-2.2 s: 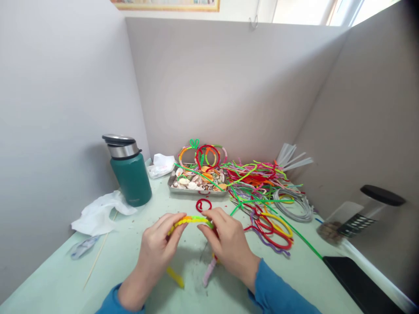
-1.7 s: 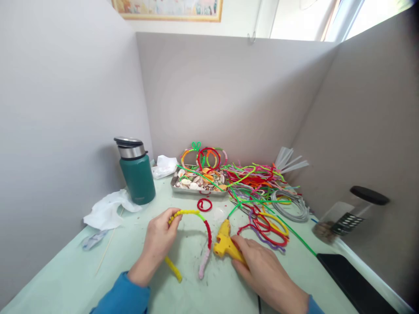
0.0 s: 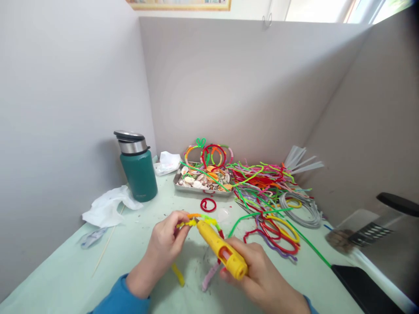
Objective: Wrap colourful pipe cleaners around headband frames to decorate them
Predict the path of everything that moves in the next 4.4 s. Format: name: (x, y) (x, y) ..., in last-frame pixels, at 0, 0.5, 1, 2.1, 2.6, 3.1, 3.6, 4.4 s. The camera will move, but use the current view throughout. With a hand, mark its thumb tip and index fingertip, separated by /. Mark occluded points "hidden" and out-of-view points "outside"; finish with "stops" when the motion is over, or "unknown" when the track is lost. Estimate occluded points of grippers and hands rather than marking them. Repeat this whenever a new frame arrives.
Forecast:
yellow hot glue gun: (223, 249) (229, 252) (238, 243) (246, 227) (245, 230) (248, 231) (246, 233) (252, 236)
right hand: (219, 273)/(223, 266) (228, 270)/(228, 267) (235, 262)/(243, 266) (249, 238)/(239, 247) (244, 243)/(238, 250) (248, 247)/(244, 252) (244, 249)/(243, 254) (246, 250)/(248, 254)

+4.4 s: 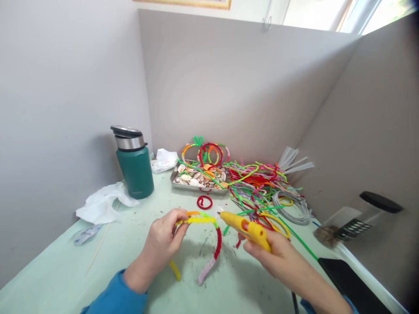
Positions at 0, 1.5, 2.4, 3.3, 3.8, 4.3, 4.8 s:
yellow hot glue gun: (247, 230) (229, 264) stops
left hand: (184, 222)/(186, 221) (189, 223)/(189, 214) (189, 218)/(191, 212) (192, 220)/(190, 210) (187, 215)/(186, 218) (183, 217)/(186, 213) (183, 217)/(184, 217)
right hand: (241, 244)/(243, 248) (211, 221)/(211, 224) (206, 223)/(206, 218) (209, 218)/(209, 223) (211, 220)/(212, 224) (218, 223)/(218, 218) (241, 280)/(232, 254)

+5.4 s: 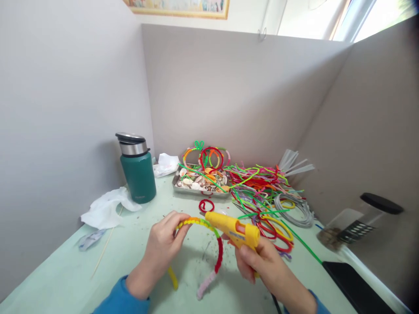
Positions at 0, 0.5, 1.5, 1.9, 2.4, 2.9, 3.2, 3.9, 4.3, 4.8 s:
yellow hot glue gun: (236, 231) (229, 231) (229, 236) (227, 248) (236, 252) hidden hidden hidden hidden hidden
right hand: (240, 245)/(231, 253) (235, 252)/(233, 260) (228, 258)/(227, 258) (232, 267)/(225, 244) (233, 251)/(236, 240) (201, 224)/(198, 223) (204, 223)/(200, 224) (205, 222)/(205, 224) (205, 221)/(205, 223) (201, 222)/(203, 226)

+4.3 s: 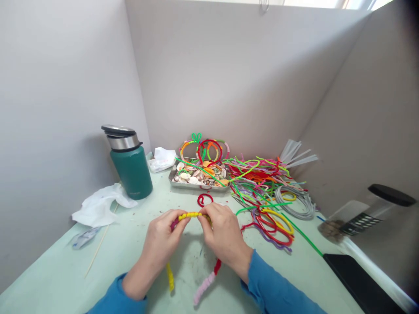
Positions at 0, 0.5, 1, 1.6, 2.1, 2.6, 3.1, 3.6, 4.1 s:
multicoloured pipe-cleaner headband: (192, 215) (191, 216) (187, 205) (193, 193) (195, 197) (196, 198) (191, 192) (192, 214) (192, 214)
left hand: (188, 218)/(188, 217) (189, 219)/(189, 221) (175, 210)/(174, 213) (174, 203)/(175, 206) (175, 208)/(176, 205) (172, 207)/(173, 204) (169, 202)/(170, 199) (174, 216)/(174, 218) (180, 215)/(180, 214)
right hand: (202, 217)/(202, 219) (197, 218)/(200, 222) (201, 215)/(203, 211) (211, 205)/(209, 205) (219, 199)/(215, 193) (220, 199)/(216, 188) (215, 201)/(210, 206) (213, 216)/(214, 219) (210, 218)/(209, 220)

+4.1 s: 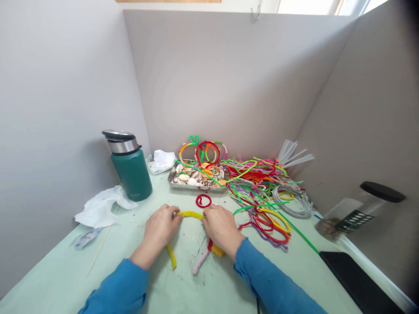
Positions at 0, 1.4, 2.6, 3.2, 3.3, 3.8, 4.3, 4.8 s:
multicoloured pipe-cleaner headband: (191, 215) (191, 204) (191, 207) (193, 212) (193, 213) (194, 218) (191, 201) (191, 205)
left hand: (179, 215)/(179, 214) (176, 208)/(176, 211) (185, 210)/(186, 207) (186, 214)/(190, 210) (187, 215)/(192, 211) (191, 219)/(195, 217) (184, 207)/(183, 203) (183, 208)/(181, 221)
right hand: (207, 218)/(207, 220) (210, 214)/(213, 216) (204, 211)/(205, 214) (202, 216)/(204, 221) (201, 217)/(203, 222) (198, 220)/(199, 225) (209, 206)/(208, 212) (205, 210)/(206, 213)

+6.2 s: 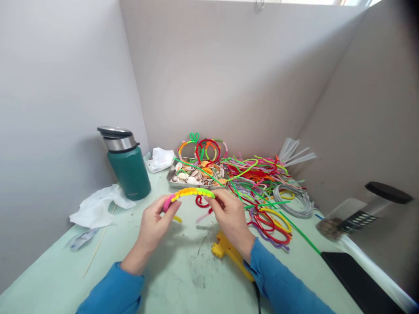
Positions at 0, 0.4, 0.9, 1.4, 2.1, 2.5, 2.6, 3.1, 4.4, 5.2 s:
multicoloured pipe-cleaner headband: (192, 192) (188, 218) (188, 220) (193, 183) (191, 200) (189, 198) (189, 193) (185, 197) (188, 219) (188, 212)
left hand: (178, 203)/(179, 199) (175, 202)/(178, 196) (172, 203)/(177, 193) (176, 200)/(173, 191) (174, 212)/(172, 213) (172, 211)/(171, 214) (172, 209)/(170, 211) (176, 204)/(175, 208) (187, 213)/(176, 228) (184, 209)/(176, 224)
right hand: (210, 199)/(207, 200) (216, 203)/(203, 197) (216, 203)/(204, 195) (209, 199)/(209, 206) (212, 208)/(211, 209) (209, 214)/(213, 218) (209, 210)/(212, 213) (208, 209)/(208, 212) (202, 225)/(200, 228) (208, 220)/(206, 223)

